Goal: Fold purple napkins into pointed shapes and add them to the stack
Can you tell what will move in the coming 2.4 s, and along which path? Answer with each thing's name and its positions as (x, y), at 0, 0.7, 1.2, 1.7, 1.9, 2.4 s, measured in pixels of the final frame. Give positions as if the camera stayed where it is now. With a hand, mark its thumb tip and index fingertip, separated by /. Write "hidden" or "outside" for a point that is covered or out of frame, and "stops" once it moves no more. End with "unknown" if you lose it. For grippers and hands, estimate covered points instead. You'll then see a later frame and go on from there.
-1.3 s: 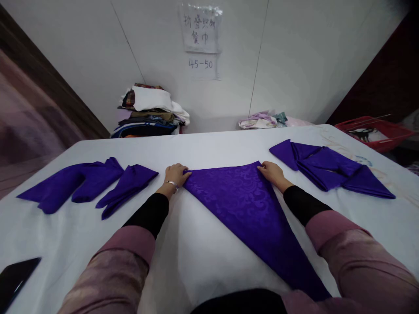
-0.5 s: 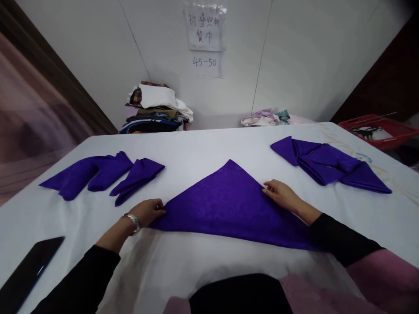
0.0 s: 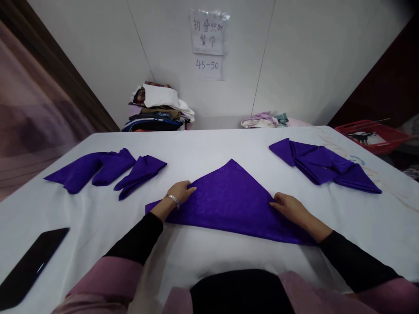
purple cloth napkin folded into a triangle: (230, 201) (220, 176) (220, 177) (224, 178) stops
left hand: (196, 187)/(191, 189) (185, 174)/(182, 176) (161, 195)/(156, 193) (158, 194)/(158, 190) (193, 195)/(193, 189) (228, 203)/(225, 189)
right hand: (272, 203)/(275, 204) (259, 170)/(259, 166) (284, 185)/(283, 181) (295, 188)/(293, 184) stops

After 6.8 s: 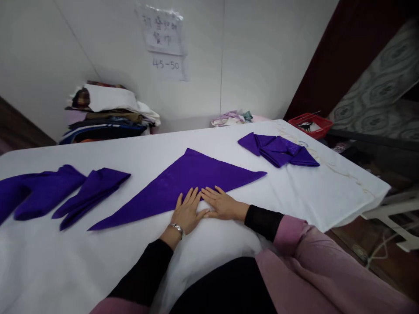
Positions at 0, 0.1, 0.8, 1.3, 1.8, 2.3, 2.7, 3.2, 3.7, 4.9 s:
right hand: (204, 218)/(200, 195) (208, 216)/(204, 194) (248, 191)/(246, 177) (265, 176)/(263, 169) (265, 173)/(265, 174) (266, 174)/(267, 177) (265, 174)/(265, 175) (268, 173)/(267, 175) (215, 213)/(211, 191) (256, 185)/(257, 173)

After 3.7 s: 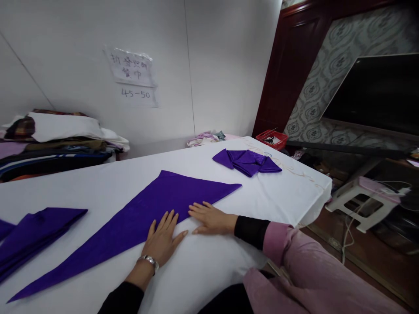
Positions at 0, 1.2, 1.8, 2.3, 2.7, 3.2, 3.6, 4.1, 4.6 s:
purple cloth napkin folded into a triangle: (164, 203) (164, 203) (164, 203) (164, 203) (164, 203) (164, 203) (164, 203) (164, 203) (177, 224)
left hand: (185, 231)/(178, 215) (187, 231)/(180, 215) (172, 229)/(176, 217) (130, 249)/(141, 230) outside/(74, 299) (94, 280)/(91, 273) (88, 283)/(84, 295) (144, 253)/(139, 239) (153, 253)/(146, 236)
right hand: (194, 234)/(189, 211) (234, 197)/(234, 186) (200, 212)/(191, 210) (209, 212)/(197, 210) (219, 220)/(206, 219) (224, 226)/(216, 217) (246, 208)/(242, 199) (208, 196)/(203, 189) (174, 184)/(174, 182)

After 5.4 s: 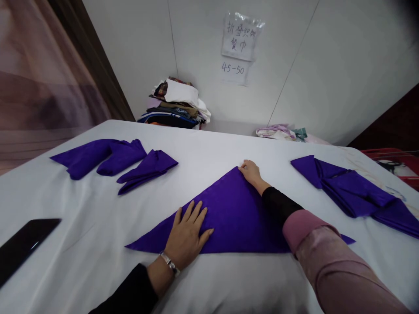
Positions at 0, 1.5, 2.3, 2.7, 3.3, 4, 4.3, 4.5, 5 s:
left hand: (211, 229)/(208, 208) (194, 210)/(193, 208) (188, 209)/(190, 208) (204, 219)/(203, 202) (210, 229)/(206, 205) stops
right hand: (240, 167)/(241, 169) (228, 178)/(226, 182) (226, 177)/(221, 176) (223, 189)/(221, 177) (233, 177)/(234, 168) (243, 171)/(243, 173) (242, 170)/(243, 173) (239, 184)/(239, 186) (243, 172)/(244, 174)

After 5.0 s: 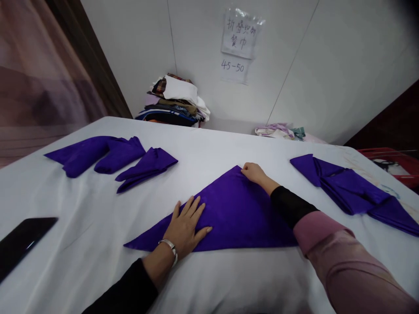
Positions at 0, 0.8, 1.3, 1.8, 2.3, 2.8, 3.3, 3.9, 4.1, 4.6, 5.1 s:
left hand: (210, 227)/(206, 204) (203, 234)/(203, 209) (259, 275)/(259, 235) (275, 264)/(271, 226) (240, 218)/(234, 198) (242, 208)/(235, 189) (243, 199)/(235, 183) (211, 215)/(207, 194) (173, 227)/(169, 209) (162, 226)/(154, 232) (158, 222)/(154, 219)
right hand: (243, 171)/(244, 173) (241, 169)/(241, 170) (241, 169)/(241, 169) (240, 169)/(240, 168) (238, 169)/(240, 168) (239, 169)/(240, 168) (236, 167)/(236, 159) (227, 180)/(230, 168) (228, 179)/(230, 168) (240, 225)/(237, 199) (267, 240)/(262, 209)

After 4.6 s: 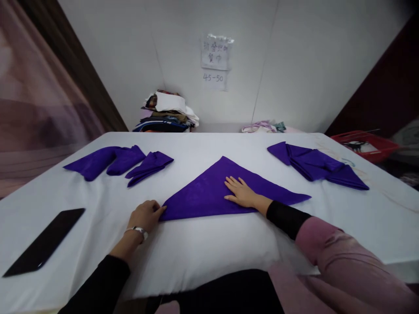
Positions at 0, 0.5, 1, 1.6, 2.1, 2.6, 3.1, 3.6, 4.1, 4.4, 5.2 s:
purple cloth napkin folded into a triangle: (223, 189) (223, 186) (222, 184) (222, 184) (222, 184) (223, 185) (224, 188) (231, 190) (231, 190) (231, 190) (222, 191)
left hand: (166, 205)/(160, 211) (162, 201)/(159, 201) (220, 207)/(217, 190) (220, 207)/(216, 190) unknown
right hand: (225, 197)/(223, 181) (244, 202)/(242, 184) (232, 205)/(234, 186) (286, 194)/(287, 182) (314, 190)/(310, 187) (309, 199)/(308, 200) (312, 200)/(312, 199) (238, 224)/(233, 204) (235, 227)/(228, 207) (235, 227)/(228, 208) (226, 223)/(221, 201)

